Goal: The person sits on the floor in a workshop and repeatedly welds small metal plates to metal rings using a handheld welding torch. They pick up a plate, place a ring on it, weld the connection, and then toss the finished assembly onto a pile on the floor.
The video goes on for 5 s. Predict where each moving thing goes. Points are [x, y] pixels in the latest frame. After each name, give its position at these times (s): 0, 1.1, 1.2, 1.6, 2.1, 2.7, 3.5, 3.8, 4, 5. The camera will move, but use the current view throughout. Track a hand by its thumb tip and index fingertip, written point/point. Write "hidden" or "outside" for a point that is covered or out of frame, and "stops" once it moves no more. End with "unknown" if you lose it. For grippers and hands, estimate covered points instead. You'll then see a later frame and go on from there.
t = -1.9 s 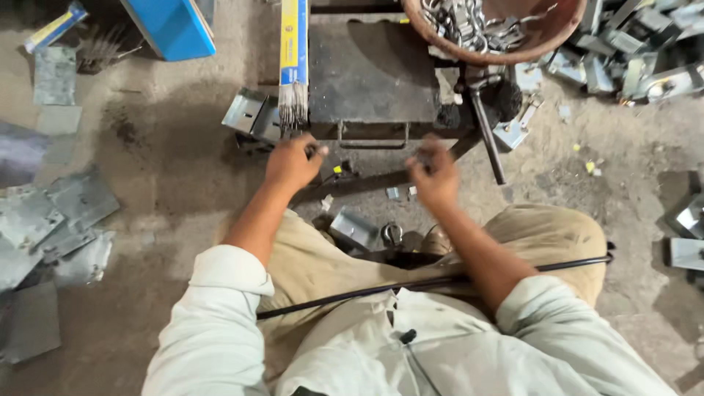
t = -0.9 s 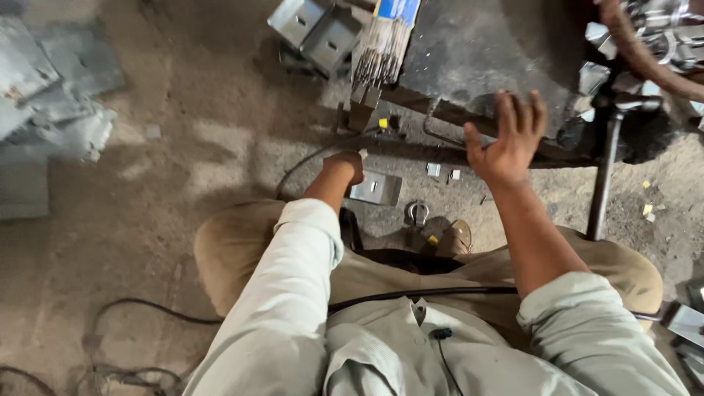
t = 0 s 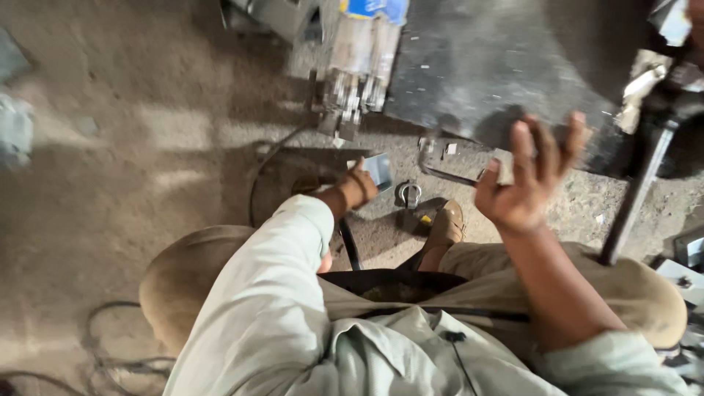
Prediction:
slotted rectangular metal tray plate: [373, 173] [503, 130] [504, 129] [517, 161] [499, 145] stops
metal ring with clasp: hidden hidden hidden hidden hidden [605, 154] [520, 104] [524, 103] [521, 103] [509, 84]
metal-handled hammer: [644, 176] [681, 167] [673, 154] [684, 152] [684, 152] [684, 152] [654, 181] [627, 193] [614, 199] [540, 232]
left hand: [356, 200]/[361, 195] [478, 190]/[490, 179] [482, 194]/[495, 183] [633, 166]/[622, 135] outside [631, 120]/[618, 120] [554, 81]/[535, 67] [552, 80]/[535, 76] [547, 80]/[533, 74] [541, 62]/[527, 48]
right hand: [500, 157]/[517, 123] [684, 192]/[672, 182] [665, 185]/[655, 177] [608, 174]/[612, 166] [593, 180]/[600, 166] [586, 194]/[660, 161] [606, 236]/[632, 209] outside outside [527, 273]/[548, 257]

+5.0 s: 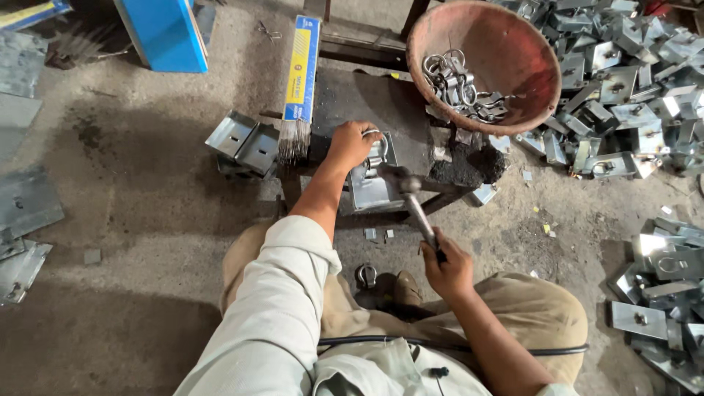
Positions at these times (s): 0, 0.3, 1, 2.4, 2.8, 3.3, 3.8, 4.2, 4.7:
slotted rectangular metal tray plate: [375, 176] [375, 176] [390, 180] [378, 134] [365, 136] stops
metal ring with clasp: [375, 150] [377, 151] [391, 164] hidden hidden hidden hidden hidden hidden
metal-handled hammer: [419, 213] [471, 194] [501, 195] [495, 163] [511, 172] stops
black welding torch with cable: hidden hidden hidden hidden hidden hidden [637, 175] [472, 168] [410, 174]
left hand: [383, 134]/[376, 132] [382, 138]/[379, 135] [394, 148]/[403, 134] [380, 144]/[376, 126] [368, 125]/[365, 121] [372, 129]/[369, 125] [368, 126]/[366, 119] [370, 129]/[366, 125] [367, 129]/[364, 124]
right hand: [426, 244]/[433, 229] [449, 231]/[455, 218] [468, 223]/[478, 210] [471, 196]/[473, 182] [526, 218]/[533, 204] [556, 291]/[564, 288] [677, 197]/[650, 169] [490, 166]/[469, 169] [404, 187]/[414, 177]

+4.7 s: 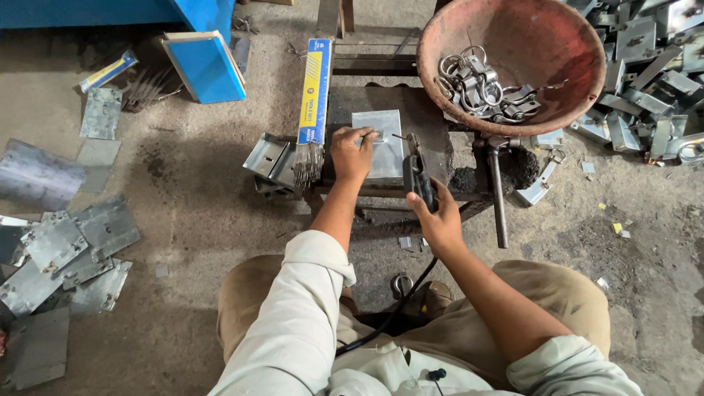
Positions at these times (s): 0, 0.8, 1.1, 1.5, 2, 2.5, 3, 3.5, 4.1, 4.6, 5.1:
black welding torch with cable: [418, 179] [411, 181] [410, 181] [409, 180] [417, 176] [415, 175] [414, 178] [412, 176] [410, 174] [409, 175] [464, 151]
left hand: [374, 134]/[371, 130] [368, 131]/[365, 127] [372, 132]/[374, 129] [365, 135]/[368, 127] [375, 131]/[370, 128] [377, 132]/[371, 128] [378, 131]/[369, 128] [376, 131]/[372, 129] [374, 133]/[367, 129] [374, 132]/[357, 113] [375, 160]/[341, 148]
right hand: [409, 196]/[426, 181] [400, 199]/[417, 179] [399, 200]/[416, 181] [402, 200]/[415, 182] [411, 192]/[424, 175] [407, 193]/[424, 177] [404, 194]/[421, 175] [404, 195]/[418, 177] [403, 194]/[420, 175] [402, 194]/[417, 175] [481, 159]/[455, 163]

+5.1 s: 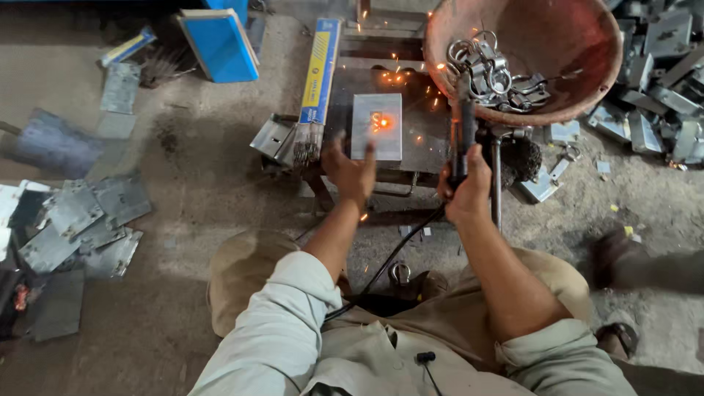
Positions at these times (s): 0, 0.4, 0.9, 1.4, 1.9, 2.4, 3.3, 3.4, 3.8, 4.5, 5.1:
slotted rectangular metal tray plate: [377, 126] [381, 131] [392, 124] [401, 132] [393, 139] [395, 137] [395, 136] [396, 135] [404, 140] [396, 142] [396, 142]
black welding torch with cable: [462, 137] [486, 142] [522, 136] [496, 135] [440, 163] [434, 162] [431, 163] [432, 164] [455, 161] [379, 177] [385, 177]
left hand: [374, 144]/[343, 131] [409, 169]/[361, 139] [353, 157]/[400, 150] [370, 160]/[368, 102] [352, 171]/[355, 113] [352, 169]/[357, 113] [353, 167]/[358, 112] [355, 168]/[359, 113] [376, 177]/[372, 117] [418, 296]/[442, 271] [420, 284]/[432, 257]
right hand: [478, 145]/[453, 150] [500, 153]/[472, 147] [528, 151]/[515, 147] [496, 151]/[490, 143] [436, 180]/[451, 164] [431, 181]/[439, 166] [429, 180]/[435, 165] [429, 180]/[436, 165] [462, 165]/[457, 149] [379, 208]/[375, 188] [380, 200]/[379, 184]

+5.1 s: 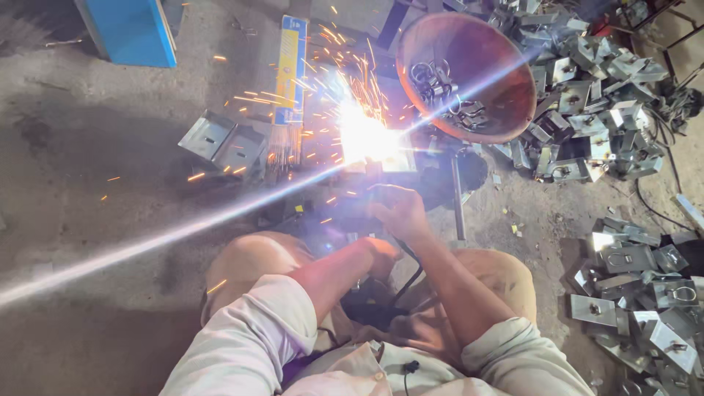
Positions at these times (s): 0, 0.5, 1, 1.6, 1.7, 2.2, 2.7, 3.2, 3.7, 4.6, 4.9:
slotted rectangular metal tray plate: [380, 151] [380, 151] [380, 151] [380, 151] [380, 151] [376, 143] [586, 219] [659, 262] outside hidden hidden
black welding torch with cable: [377, 185] [376, 184] [377, 180] [542, 174] [569, 209] [532, 318] [508, 335] hidden hidden hidden hidden
left hand: [388, 288]/[393, 262] [391, 287]/[398, 258] [380, 276]/[376, 267] [376, 229]/[372, 215] [370, 179]/[359, 148] [348, 166]/[352, 111] [564, 223]/[588, 184] [509, 266]/[516, 244] [284, 247]/[284, 229] [273, 222]/[265, 209] [263, 205]/[256, 199]
right hand: [374, 207]/[369, 191] [375, 207]/[373, 190] [376, 203]/[373, 187] [547, 193]/[525, 164] [592, 218]/[550, 199] [546, 320]/[523, 317] [521, 327]/[508, 342] [582, 350]/[567, 358] [530, 245]/[522, 256] [332, 213]/[344, 180] [331, 216]/[342, 184]

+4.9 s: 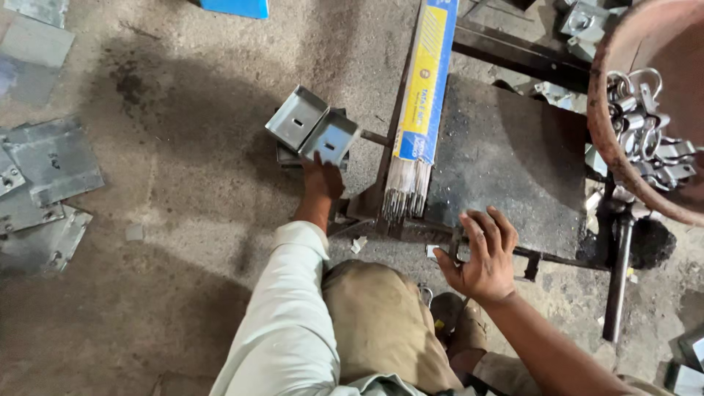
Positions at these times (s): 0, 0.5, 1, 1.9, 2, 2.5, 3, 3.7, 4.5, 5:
metal-handled hammer: [619, 265] [619, 265] [619, 265] [619, 265] [619, 265] [619, 265] [619, 265] [597, 219] [672, 284] [680, 340]
slotted rectangular metal tray plate: [330, 140] [351, 295] [594, 289] [617, 278] [579, 257] [551, 260] [530, 261] stops
metal ring with clasp: hidden hidden hidden hidden hidden hidden hidden [583, 209] [525, 227] [513, 206]
left hand: [340, 179]/[333, 169] [286, 237]/[294, 220] [484, 197]/[484, 203] [498, 276]/[496, 255] [488, 258]/[486, 246] [537, 230]/[505, 223] [659, 148]/[629, 131] [596, 173]/[589, 181] [543, 209]/[526, 204] [530, 188]/[511, 184]
right hand: [437, 248]/[463, 214] [473, 259]/[499, 229] [561, 278]/[573, 258] [577, 257]/[591, 236] [577, 260]/[599, 238] [563, 268]/[577, 239] [534, 294]/[552, 249] [579, 241]/[605, 226] [643, 338]/[677, 311] [566, 349]/[578, 330]

